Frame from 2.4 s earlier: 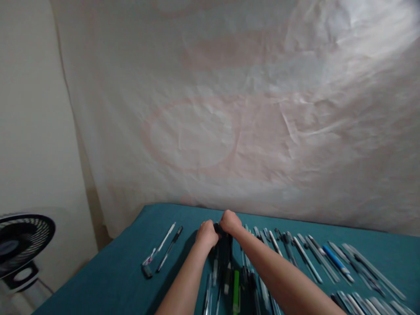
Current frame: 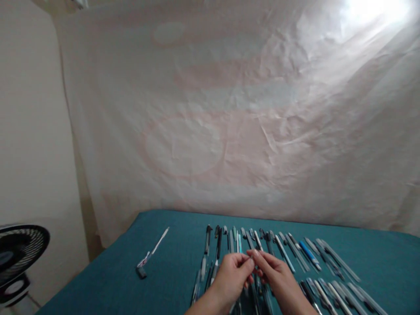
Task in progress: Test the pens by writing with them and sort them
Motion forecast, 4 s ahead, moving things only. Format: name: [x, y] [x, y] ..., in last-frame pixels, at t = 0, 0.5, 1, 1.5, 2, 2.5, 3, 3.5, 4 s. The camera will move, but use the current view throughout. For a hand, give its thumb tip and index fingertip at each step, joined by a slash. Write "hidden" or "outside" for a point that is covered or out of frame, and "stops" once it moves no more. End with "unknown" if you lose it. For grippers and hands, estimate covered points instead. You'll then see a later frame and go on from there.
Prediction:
black-grip clear pen: hidden hidden hidden [208, 249] [184, 257] [185, 257] [186, 257] [185, 263] [190, 252]
left hand: [258, 258]/[261, 271] [258, 259]/[262, 266] [260, 265]/[265, 268] [211, 235]/[218, 235] [187, 241]/[190, 238] [187, 241]/[190, 237] [188, 241]/[190, 239] [190, 241]/[192, 242] [194, 244]/[194, 250]
right hand: [254, 253]/[247, 259] [253, 254]/[247, 266] [256, 252]/[248, 256] [241, 247]/[239, 243] [200, 225]/[201, 226] [201, 221]/[203, 219] [200, 219]/[202, 222] [186, 232]/[192, 239] [194, 228]/[196, 233]

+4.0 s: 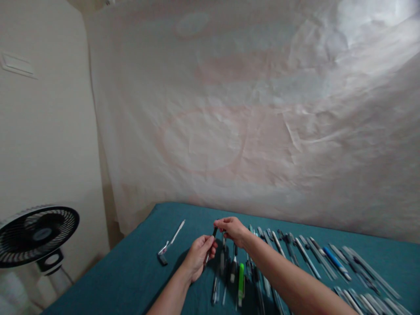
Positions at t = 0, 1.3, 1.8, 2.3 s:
right hand: [215, 222]/[215, 227] [220, 212]/[219, 215] [219, 226]/[216, 223] [217, 214]/[218, 219]

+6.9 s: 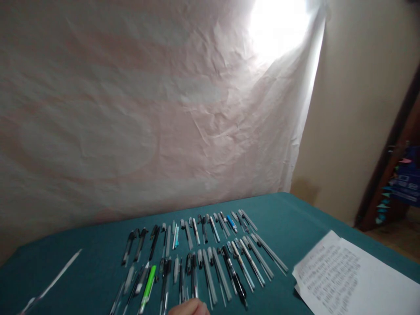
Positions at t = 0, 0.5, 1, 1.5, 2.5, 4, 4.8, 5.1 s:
frosted translucent pen: [249, 220] [249, 220] [249, 220] [249, 217] [195, 251] [183, 249] [177, 248] [179, 250]
thin dark ink refill: hidden hidden hidden hidden hidden [251, 214] [216, 241] [213, 244]

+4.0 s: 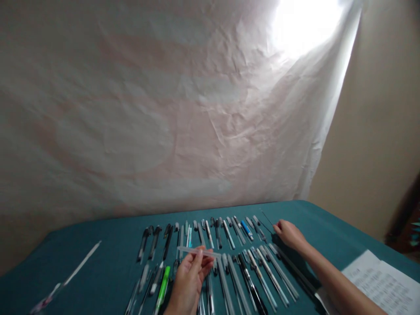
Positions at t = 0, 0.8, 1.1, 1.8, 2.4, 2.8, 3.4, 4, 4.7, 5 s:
frosted translucent pen: [199, 252] [194, 251] [196, 253] [204, 254] [206, 253] [207, 255] [207, 256] [204, 257] stops
thin dark ink refill: [269, 220] [236, 248] [232, 251] [228, 254] hidden hidden hidden hidden hidden hidden
right hand: [274, 226]/[276, 232] [253, 248]/[250, 252] [251, 251]/[248, 255] [245, 255]/[241, 257] [267, 226]/[260, 222] [268, 230]/[259, 223] unknown

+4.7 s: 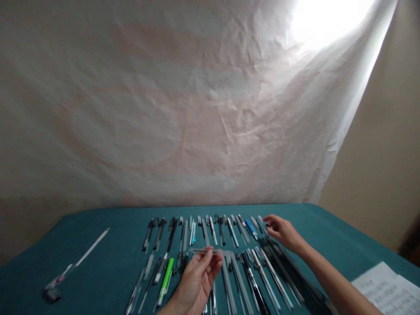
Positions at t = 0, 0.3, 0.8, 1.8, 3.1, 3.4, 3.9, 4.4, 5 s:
right hand: [268, 228]/[264, 225] [242, 241]/[237, 237] [234, 253]/[230, 247] [230, 257]/[228, 254] [232, 255]/[234, 268] [233, 257]/[233, 262] [233, 256]/[234, 264] [233, 255]/[235, 268] [236, 249]/[237, 266]

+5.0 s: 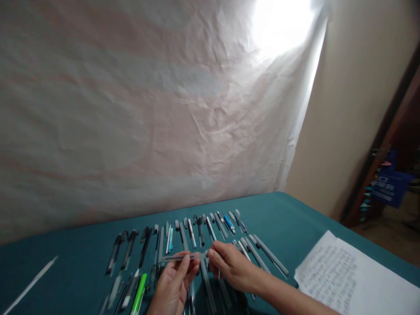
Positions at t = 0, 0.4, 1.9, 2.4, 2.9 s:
frosted translucent pen: [184, 257] [186, 254] [312, 255] [302, 223] [290, 219]
handwritten paper sheet: [341, 278] [341, 278] [354, 312] [338, 287] [316, 269]
right hand: [210, 251]/[212, 268] [210, 252]/[213, 264] [312, 265]/[294, 255] [304, 235]/[289, 225] [288, 223]/[279, 208]

